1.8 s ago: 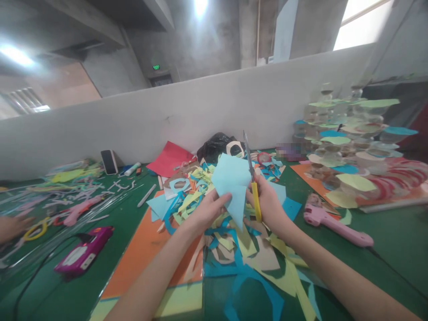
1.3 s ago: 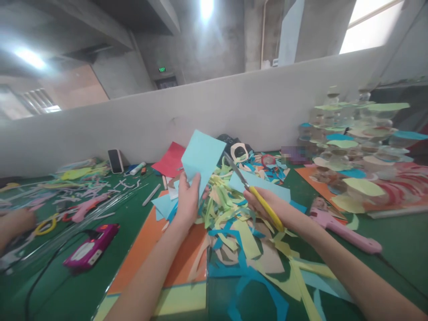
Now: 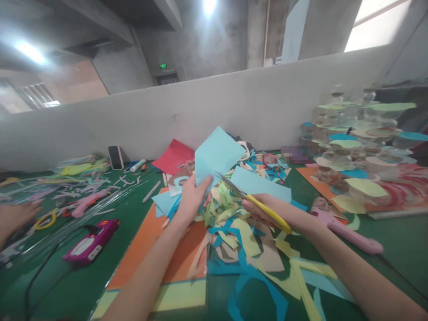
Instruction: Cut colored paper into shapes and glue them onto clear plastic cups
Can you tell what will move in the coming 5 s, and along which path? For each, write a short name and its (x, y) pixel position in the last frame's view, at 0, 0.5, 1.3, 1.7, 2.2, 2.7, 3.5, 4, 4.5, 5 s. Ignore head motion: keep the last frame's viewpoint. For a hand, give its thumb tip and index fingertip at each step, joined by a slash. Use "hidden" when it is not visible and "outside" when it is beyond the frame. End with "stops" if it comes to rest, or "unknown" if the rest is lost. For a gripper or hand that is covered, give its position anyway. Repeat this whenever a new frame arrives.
light blue paper sheet: (217, 155) (219, 156) (219, 156) (220, 157) (227, 164) (228, 168) (231, 169) (232, 174) stops
left hand: (214, 176)/(210, 185) (215, 177)/(211, 184) (216, 177)/(212, 186) (216, 175)/(211, 182) (220, 178)/(217, 187) (220, 180)/(219, 191) (226, 182)/(222, 197) (227, 183)/(226, 201) (227, 182)/(224, 199) (227, 183)/(222, 209)
right hand: (237, 207)/(256, 214) (238, 213)/(252, 216) (237, 208)/(255, 217) (236, 204)/(258, 219) (236, 201)/(258, 220) (239, 201)/(259, 222) (239, 199)/(249, 215) (238, 198)/(251, 217) (237, 198)/(250, 218) (237, 201)/(249, 220)

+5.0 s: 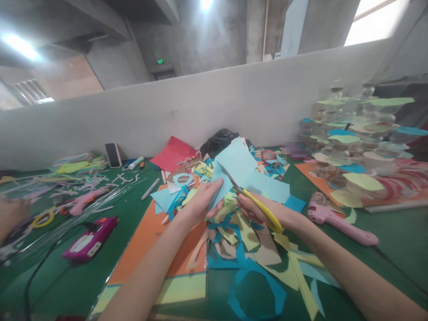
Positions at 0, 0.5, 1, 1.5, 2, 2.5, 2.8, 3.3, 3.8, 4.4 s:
scissors with yellow and red handles: (246, 193) (246, 193) (250, 196) (254, 180) (254, 180) (246, 185) (246, 185) (244, 187) (244, 188) (305, 158)
light blue paper sheet: (230, 172) (225, 181) (223, 187) (228, 190) (225, 183) (159, 196) (159, 196) (161, 192) (164, 196) (168, 197)
light blue paper offcut: hidden hidden (258, 175) (258, 175) (258, 175) (258, 175) (258, 175) (258, 175) (258, 175) (265, 183)
left hand: (226, 179)/(221, 205) (224, 177)/(225, 199) (225, 180)/(225, 198) (232, 184)/(233, 182) (224, 180)/(225, 178) (157, 194)/(151, 191) (158, 195)/(149, 189) (156, 186)/(154, 187) (158, 189)/(149, 186) (253, 184)/(245, 175)
right hand: (236, 197)/(248, 215) (236, 196)/(250, 213) (235, 193)/(253, 219) (235, 190)/(246, 195) (239, 191)/(246, 191) (235, 193)/(243, 196) (236, 193)/(246, 197) (235, 194)/(245, 198) (234, 196)/(245, 200) (300, 143)/(283, 159)

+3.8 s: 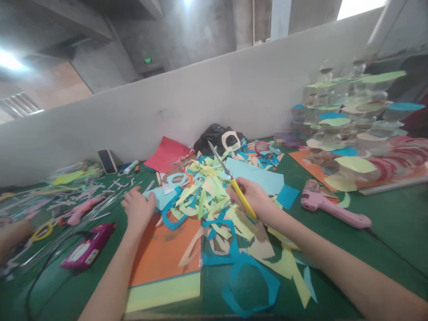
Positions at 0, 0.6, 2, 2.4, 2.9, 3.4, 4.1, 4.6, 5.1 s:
scissors with yellow and red handles: (234, 183) (290, 147) (284, 159) (280, 161) (280, 161) (285, 159) (284, 159) (277, 159) (274, 156)
light blue paper offcut: (241, 170) (250, 177) (143, 185) (153, 200) (162, 199) (162, 198) (163, 194) (147, 202) (147, 202)
long light blue paper rectangle: (269, 181) (269, 181) (269, 181) (269, 181) (269, 181) (269, 181) (269, 181) (241, 174) (212, 163)
left hand: (151, 192)/(142, 190) (244, 178)/(237, 169) (130, 181)/(133, 177) (139, 199)/(144, 197) (150, 199)/(157, 197) (153, 201)/(157, 199) (158, 194)/(149, 190) (235, 172)/(230, 161) (194, 150)/(195, 147)
right hand: (224, 192)/(236, 195) (283, 132)/(269, 150) (277, 142)/(270, 162) (274, 143)/(266, 164) (273, 144)/(264, 161) (278, 143)/(272, 162) (276, 144)/(269, 163) (259, 149)/(263, 167) (248, 160)/(256, 158)

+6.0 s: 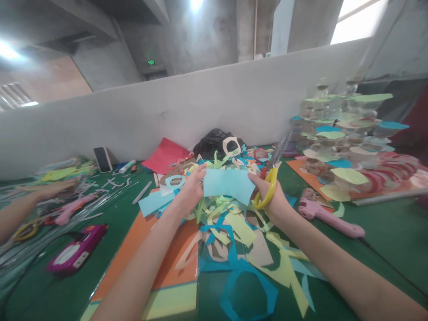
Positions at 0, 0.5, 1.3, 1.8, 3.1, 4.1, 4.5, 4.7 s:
scissors with yellow and red handles: (267, 175) (271, 179) (266, 180) hidden (241, 212) stops
long light blue paper rectangle: (225, 180) (229, 184) (228, 184) (186, 166) (208, 167) (219, 162) stops

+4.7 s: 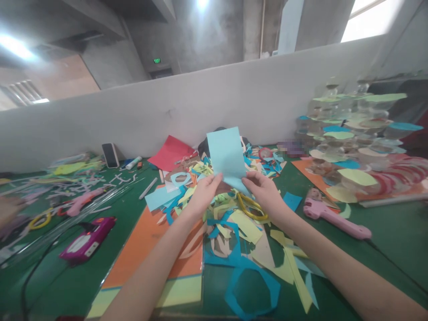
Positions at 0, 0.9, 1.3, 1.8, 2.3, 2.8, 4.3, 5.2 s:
scissors with yellow and red handles: (250, 207) (250, 207) (250, 207) (250, 207) (244, 204) (245, 205) (246, 191) (245, 193)
long light blue paper rectangle: (227, 158) (239, 167) (230, 168) (212, 166) (210, 168) (220, 151) (223, 148) (224, 149)
left hand: (225, 172)/(231, 179) (234, 178)/(238, 188) (221, 169)/(226, 177) unknown
right hand: (241, 178)/(244, 180) (234, 182)/(231, 180) (240, 175)/(241, 182) (234, 181)/(224, 191) (247, 200)/(253, 194) (247, 199)/(254, 194) (232, 193)/(242, 194) (231, 193)/(243, 197)

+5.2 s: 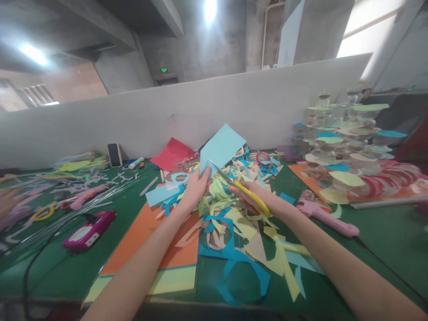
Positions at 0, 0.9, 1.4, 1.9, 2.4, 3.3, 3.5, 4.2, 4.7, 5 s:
scissors with yellow and red handles: (239, 187) (238, 187) (239, 186) (240, 184) (241, 183) (241, 180) (238, 180) (237, 183) (240, 181) (243, 177)
long light blue paper rectangle: (222, 149) (223, 157) (226, 157) (222, 160) (216, 172) (218, 179) (184, 163) (162, 190) (166, 191) (167, 191)
left hand: (213, 167)/(207, 176) (211, 165)/(209, 178) (215, 168)/(210, 179) (217, 168)/(211, 180) (217, 168)/(214, 181) (216, 175)/(217, 179) (183, 166)/(181, 167) (161, 189)/(157, 184) (160, 183)/(160, 194) (161, 181)/(153, 177)

